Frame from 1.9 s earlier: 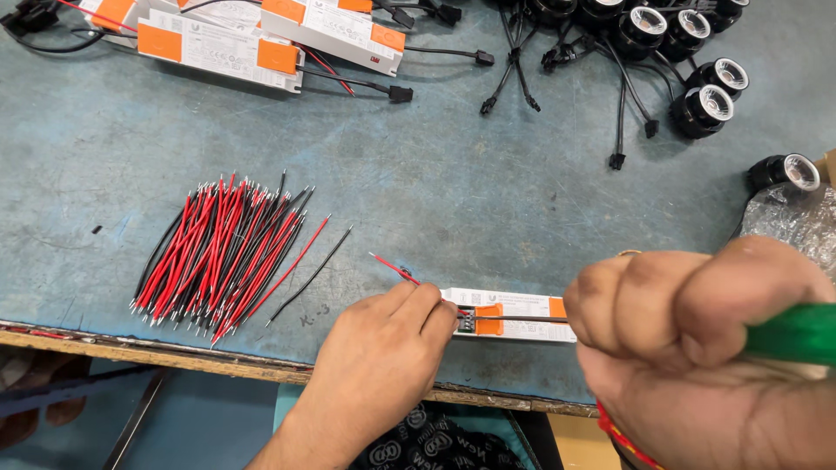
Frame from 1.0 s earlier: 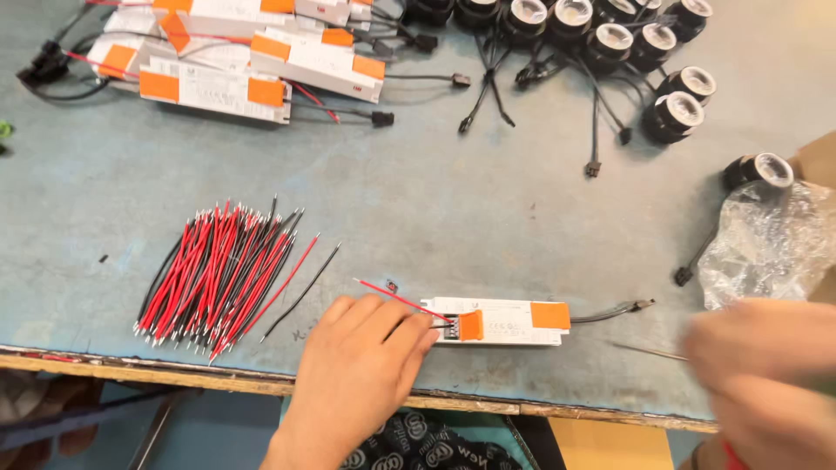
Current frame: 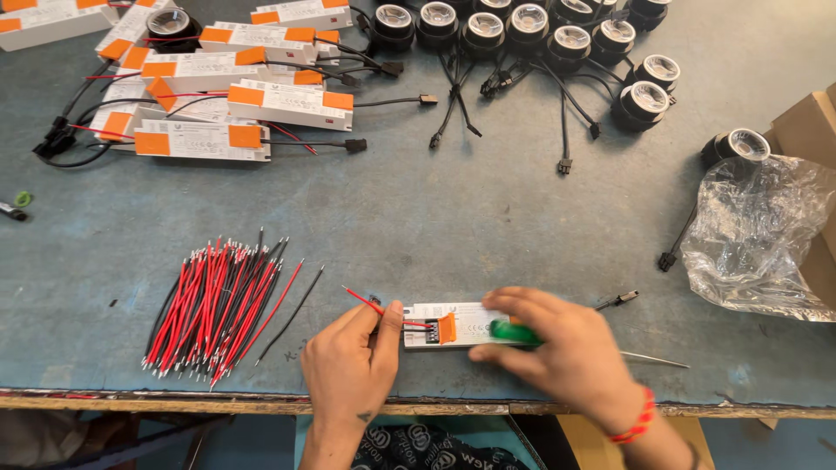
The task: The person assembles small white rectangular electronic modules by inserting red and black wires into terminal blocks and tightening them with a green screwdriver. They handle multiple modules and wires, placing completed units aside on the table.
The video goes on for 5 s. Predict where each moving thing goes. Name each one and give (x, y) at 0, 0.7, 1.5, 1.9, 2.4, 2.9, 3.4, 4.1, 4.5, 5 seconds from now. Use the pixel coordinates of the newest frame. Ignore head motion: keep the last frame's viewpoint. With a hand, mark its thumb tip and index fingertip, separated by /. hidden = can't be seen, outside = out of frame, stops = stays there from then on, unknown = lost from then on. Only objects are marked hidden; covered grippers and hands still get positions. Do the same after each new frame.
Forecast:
green-handled screwdriver: (575, 345) (581, 273) stops
white module with orange end caps: (468, 325) (473, 331) (462, 359) (461, 350) (445, 336) (434, 335) (352, 298) (161, 127) stops
bundle of red and black wires: (214, 308) (214, 308) (214, 308) (214, 308) (214, 308) (214, 308) (214, 308) (214, 308) (251, 288) (296, 317)
left hand: (397, 303)/(377, 340) (372, 307)/(368, 293) (407, 324)/(421, 293) (430, 331)/(434, 336) (407, 352)/(412, 319) (396, 344)/(399, 317) (258, 291)/(283, 270) (212, 243)/(108, 229) (285, 302)/(250, 258) (307, 348)/(276, 301)
right hand: (483, 349)/(496, 298) (433, 364)/(427, 291) (419, 354)/(456, 341) (429, 331)/(436, 332) (421, 352)/(443, 317) (409, 351)/(428, 312) (465, 355)/(484, 278) (499, 310)/(511, 275) (492, 310)/(504, 277) (352, 358)/(306, 291)

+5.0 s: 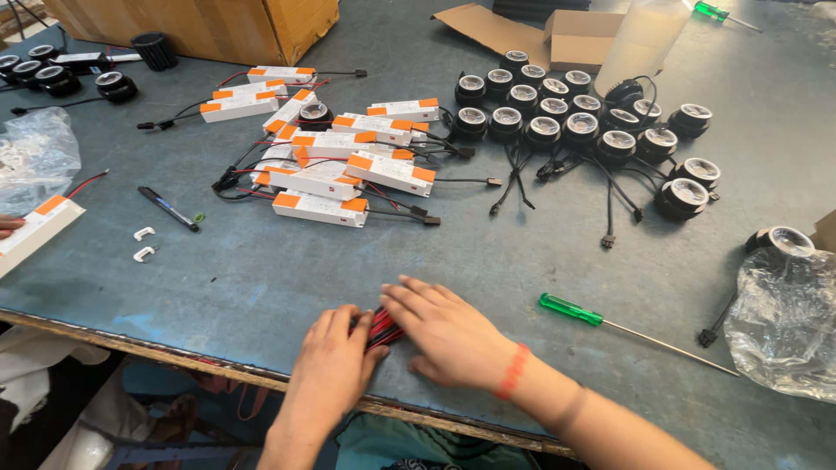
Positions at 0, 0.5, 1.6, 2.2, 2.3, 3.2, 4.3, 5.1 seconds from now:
bundle of red and black wires: (380, 326) (371, 337) (451, 291) (452, 303) (456, 304) (490, 292) (499, 287) (457, 281)
pair of red and black wires: hidden hidden (365, 353) (365, 353) (365, 353) (399, 353) (474, 303) hidden
left hand: (383, 354)/(367, 312) (373, 354)/(361, 323) (484, 317)/(417, 233) (503, 305)/(473, 245) (497, 283)/(483, 269) (372, 362)/(376, 352) (467, 305)/(468, 284) (471, 262)/(478, 248)
right hand: (418, 367)/(393, 303) (399, 344)/(400, 333) (421, 308)/(426, 304) (424, 325)/(424, 301) (420, 326)/(424, 302) (462, 279)/(467, 279) (465, 273)/(467, 282) (439, 293)/(434, 277)

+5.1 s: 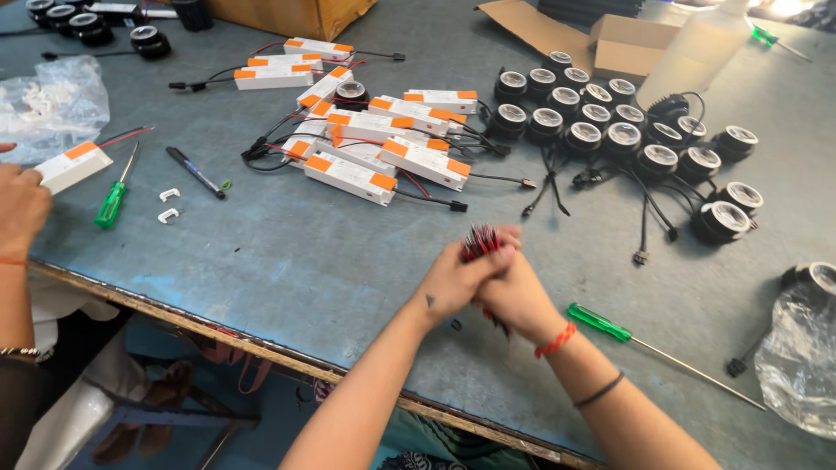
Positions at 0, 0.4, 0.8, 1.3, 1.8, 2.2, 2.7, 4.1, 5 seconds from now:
bundle of red and black wires: (486, 272) (409, 237) (392, 234) (345, 241) (360, 222) (371, 208) (390, 246) (470, 276) (462, 275)
green rubber band: (226, 184) (226, 184) (226, 184) (226, 184) hidden hidden hidden (519, 258) (505, 274)
left hand: (507, 254)/(512, 241) (388, 191)/(392, 211) (383, 191)/(382, 211) (318, 206)/(336, 229) (371, 183)/(372, 191) (383, 186)/(385, 190) (383, 193)/(382, 207) (514, 268)/(513, 260) (496, 254)/(494, 258)
right hand: (465, 282)/(461, 265) (489, 211)/(452, 216) (480, 205)/(436, 205) (345, 166)/(343, 165) (246, 192)/(233, 186) (240, 199)/(236, 195) (271, 196)/(271, 194) (531, 270)/(528, 267) (516, 285)/(495, 288)

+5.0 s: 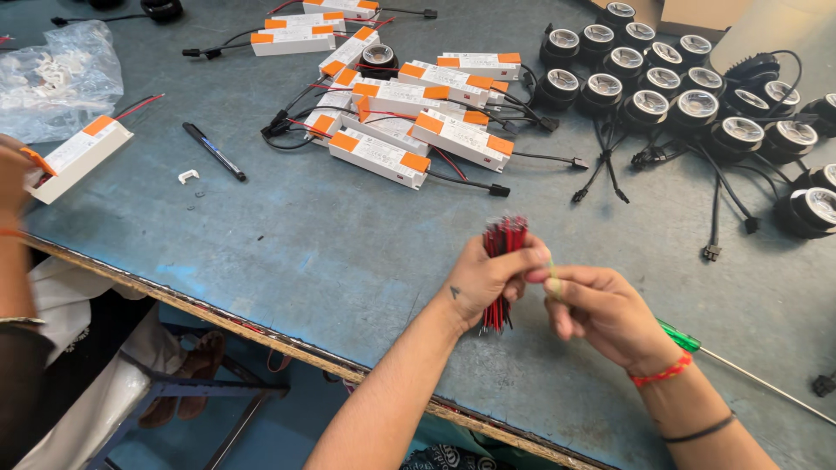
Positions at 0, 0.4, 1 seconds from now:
bundle of red and black wires: (502, 274) (506, 268) (559, 342)
green rubber band: (550, 272) (634, 271) (585, 355)
left hand: (543, 251)/(540, 254) (563, 261)/(529, 268) (543, 351)/(540, 331)
right hand: (564, 285)/(538, 287) (612, 281)/(618, 254) (556, 395)/(602, 318)

